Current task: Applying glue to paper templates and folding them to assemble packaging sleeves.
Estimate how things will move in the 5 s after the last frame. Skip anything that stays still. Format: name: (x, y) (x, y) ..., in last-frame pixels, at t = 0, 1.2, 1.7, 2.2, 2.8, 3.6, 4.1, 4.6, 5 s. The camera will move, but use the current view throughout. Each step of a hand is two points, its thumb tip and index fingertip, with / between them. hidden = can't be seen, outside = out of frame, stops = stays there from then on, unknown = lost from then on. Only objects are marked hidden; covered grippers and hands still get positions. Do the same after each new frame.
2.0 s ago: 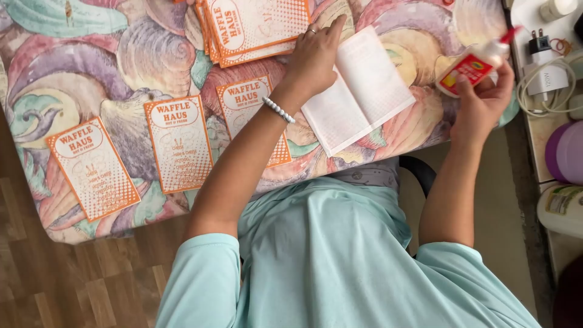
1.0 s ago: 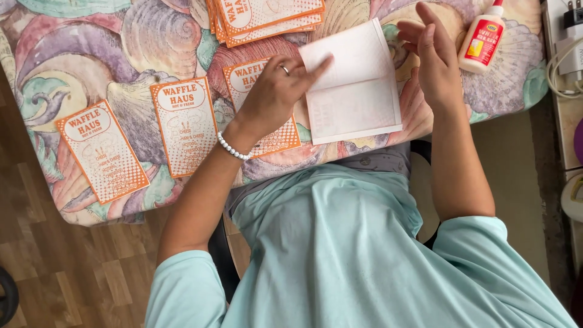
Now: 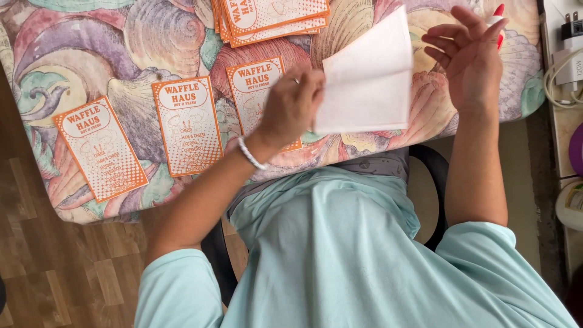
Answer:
orange and white Waffle Haus paper sleeve: (367, 80) (351, 101) stops
left hand: (322, 85)/(320, 84) (323, 128)/(322, 116) (324, 129)/(322, 117) (324, 131)/(321, 117) (371, 98)/(391, 81) (370, 105)/(394, 86) (376, 107)/(395, 85) (379, 121)/(397, 87) (371, 120)/(387, 85)
right hand: (505, 25)/(452, 12) (372, 121)/(372, 117) (349, 133)/(341, 134) (369, 125)/(366, 128) (374, 136)/(370, 128) (392, 128)/(397, 114) (394, 125)/(395, 114) stops

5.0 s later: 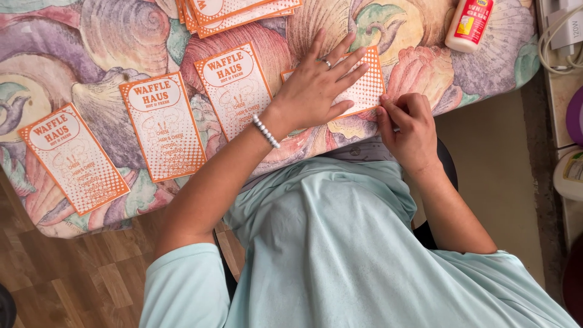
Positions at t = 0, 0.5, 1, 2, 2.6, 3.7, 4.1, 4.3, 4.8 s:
orange and white Waffle Haus paper sleeve: (335, 87) (336, 88) (335, 88) (331, 88) (339, 131) (327, 86) (314, 91) (305, 84) outside
left hand: (354, 105)/(368, 66) (324, 113)/(341, 79) (306, 127)/(325, 86) (301, 129)/(304, 106) (315, 119)/(310, 97) (292, 74)/(290, 49) (268, 82)/(263, 83) (254, 77)/(248, 81) (202, 7)/(189, 3)
right hand: (380, 107)/(380, 97) (381, 107)/(382, 98) (382, 107)/(382, 102) (336, 118)/(326, 103) (354, 105)/(361, 64) (375, 48)/(371, 57) (384, 60)/(392, 57) (379, 40)/(385, 39) outside

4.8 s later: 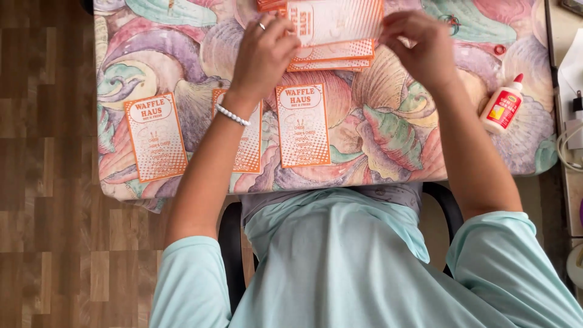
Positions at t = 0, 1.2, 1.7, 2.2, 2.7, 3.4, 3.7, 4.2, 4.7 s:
white glue bottle with red label: (503, 108) (503, 108) (503, 108) (500, 95) (511, 106) (416, 103) (357, 145) (361, 137) (360, 136)
orange and white Waffle Haus paper sleeve: (333, 20) (331, 37) (331, 37) (331, 37) (331, 37) (331, 37) (331, 37) hidden hidden
orange and white Waffle Haus paper sleeve: (303, 125) (385, 130) (374, 117) (370, 120) (369, 121) (353, 120) stops
left hand: (303, 49)/(296, 44) (362, 140)/(352, 143) (335, 159)/(337, 138) (348, 185)/(342, 160) (382, 175)/(392, 145) (342, 157)/(353, 137) (320, 167)/(319, 162) (319, 176)/(320, 167) (313, 174)/(310, 169)
right hand: (378, 38)/(382, 40) (390, 132)/(419, 102) (476, 102)/(530, 89) (483, 112)/(521, 111) (565, 111)/(562, 90) (420, 103)/(427, 94) (341, 159)/(363, 145) (364, 131)/(378, 128) (364, 130)/(375, 124)

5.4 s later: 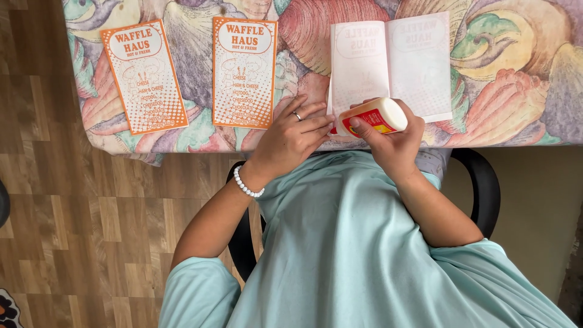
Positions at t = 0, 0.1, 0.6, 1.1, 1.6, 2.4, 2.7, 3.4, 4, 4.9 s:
white glue bottle with red label: (373, 118) (373, 120) (374, 123) (395, 121) (433, 119) (507, 117) (524, 115) (554, 110) (378, 107) (369, 61)
left hand: (332, 136)/(331, 131) (332, 135)/(332, 129) (331, 134)/(332, 130) (330, 135)/(331, 130) (330, 134)/(331, 130) (331, 132)/(328, 130) (330, 132)/(328, 131) (341, 129)/(341, 101) (338, 131)/(309, 81) (339, 134)/(306, 79)
right hand: (351, 122)/(372, 104) (349, 122)/(367, 103) (350, 125)/(369, 106) (372, 120)/(395, 103) (409, 111)/(435, 100) (501, 101)/(516, 111) (521, 103)/(547, 114) (580, 102)/(562, 93) (354, 108)/(369, 105) (346, 64)/(367, 59)

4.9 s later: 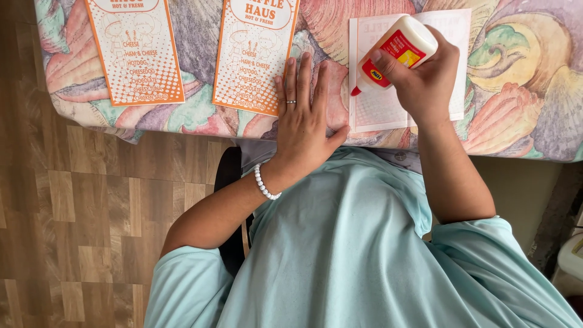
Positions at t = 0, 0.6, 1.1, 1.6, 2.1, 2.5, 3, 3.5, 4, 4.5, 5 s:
white glue bottle with red label: (397, 53) (424, 17) outside (450, 11) (413, 3) outside outside (547, 9) (574, 66) (568, 61) (568, 61)
orange and white Waffle Haus paper sleeve: (409, 71) (409, 71) (409, 71) (409, 71) (409, 71) (409, 71) (409, 71) (409, 71) (410, 83) (409, 66) (417, 102)
left hand: (348, 127)/(326, 63) (347, 127)/(327, 64) (346, 131)/(327, 67) (349, 122)/(323, 64) (348, 130)/(329, 72) (349, 130)/(329, 72) (350, 132)/(327, 70) (377, 97)/(382, 46) (415, 27)/outside (382, 45)/outside (381, 95)/(417, 103)

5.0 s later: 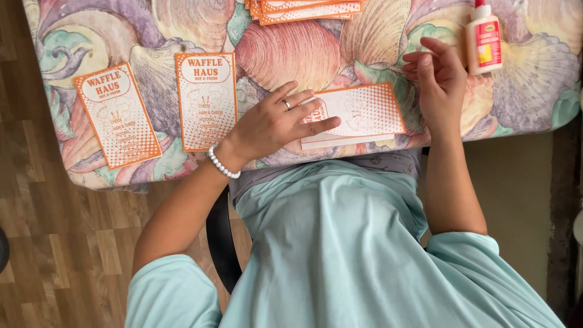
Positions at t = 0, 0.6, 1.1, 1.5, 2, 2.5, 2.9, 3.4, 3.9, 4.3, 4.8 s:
left hand: (310, 116)/(338, 117) (327, 134)/(339, 115) (326, 132)/(340, 105) (321, 132)/(337, 100) (325, 140)/(337, 123) (332, 139)/(341, 118) (372, 127)/(397, 103) (373, 128)/(398, 99) (375, 128)/(399, 99) (364, 113)/(384, 103) (361, 122)/(383, 101)
right hand: (421, 57)/(421, 43) (371, 137)/(366, 137) (372, 139)/(367, 139) (377, 139)/(363, 136) (374, 139)/(368, 140) (383, 137)/(376, 138) (387, 139)/(378, 139) (392, 136)/(390, 135) (393, 145)/(393, 137) stops

